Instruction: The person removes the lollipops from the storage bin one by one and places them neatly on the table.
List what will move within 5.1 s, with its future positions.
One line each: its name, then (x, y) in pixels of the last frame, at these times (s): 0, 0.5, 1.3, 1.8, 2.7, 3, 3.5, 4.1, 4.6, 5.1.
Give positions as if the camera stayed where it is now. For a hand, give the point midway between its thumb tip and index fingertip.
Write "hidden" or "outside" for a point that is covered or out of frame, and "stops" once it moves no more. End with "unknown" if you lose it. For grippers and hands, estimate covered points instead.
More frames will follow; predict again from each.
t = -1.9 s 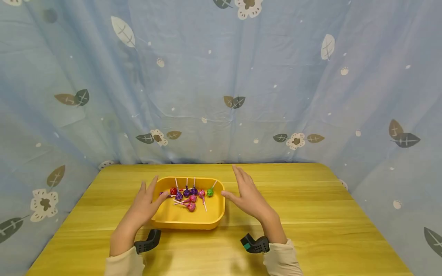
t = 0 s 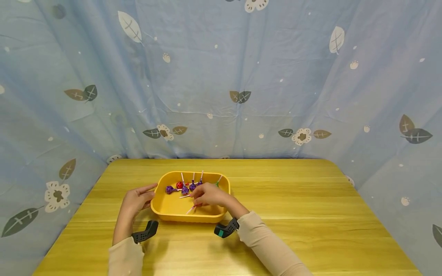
pink lollipop: (195, 205) (193, 207) (198, 204) (206, 198) (228, 183) (234, 180) (238, 179) (243, 179) (245, 184) (245, 190)
right hand: (190, 201) (191, 209) (196, 205) (203, 197) (225, 183) (232, 180) (236, 177) (241, 178) (243, 183) (243, 187)

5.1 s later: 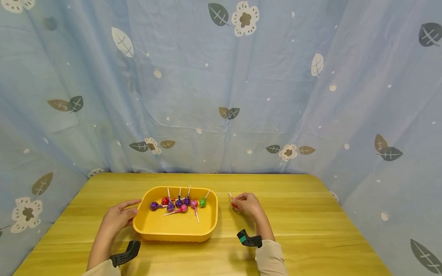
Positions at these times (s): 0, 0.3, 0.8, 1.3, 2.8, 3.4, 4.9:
right hand: (231, 201) (231, 202) (231, 205) (228, 205) (231, 204) (235, 197) (182, 200)

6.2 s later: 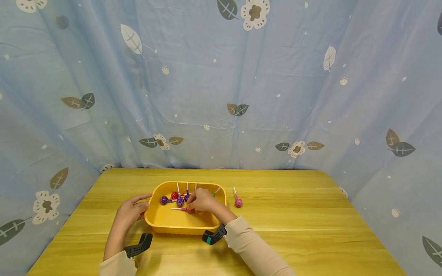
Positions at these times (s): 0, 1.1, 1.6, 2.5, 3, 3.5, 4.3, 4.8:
pink lollipop: (190, 210) (192, 205) (204, 199) (229, 191) (236, 190) (242, 192) (247, 198) (246, 200)
right hand: (185, 207) (188, 203) (201, 194) (228, 188) (235, 187) (241, 189) (245, 195) (244, 197)

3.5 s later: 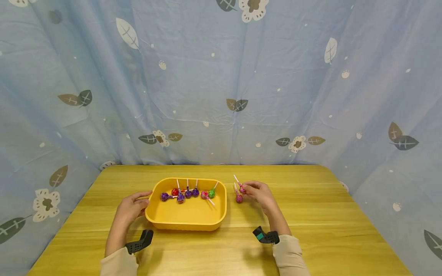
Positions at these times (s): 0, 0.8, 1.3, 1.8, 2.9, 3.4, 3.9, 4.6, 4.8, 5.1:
pink lollipop: (242, 189) (247, 195) stops
right hand: (241, 185) (246, 192) (245, 193) (244, 194) (247, 184) (239, 183) (226, 184) (193, 183) (185, 182) (177, 185)

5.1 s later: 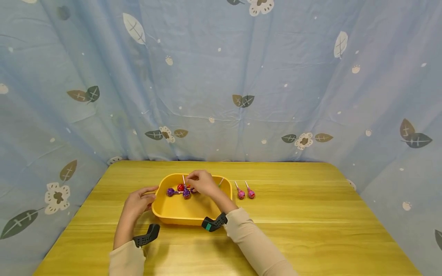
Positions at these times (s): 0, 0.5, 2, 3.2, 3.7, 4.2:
purple lollipop: (186, 194) (186, 194) (183, 196) (208, 193) (219, 188) (231, 184)
right hand: (183, 181) (179, 188) (178, 199) (204, 193) (217, 188) (229, 183)

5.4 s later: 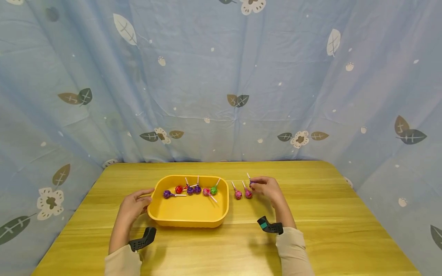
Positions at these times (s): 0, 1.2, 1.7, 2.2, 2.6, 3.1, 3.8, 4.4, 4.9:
purple lollipop: (251, 184) (253, 192) (251, 194) stops
right hand: (250, 183) (251, 191) (249, 192) (250, 193) (251, 191) (251, 188) (246, 182) (229, 180) (208, 178)

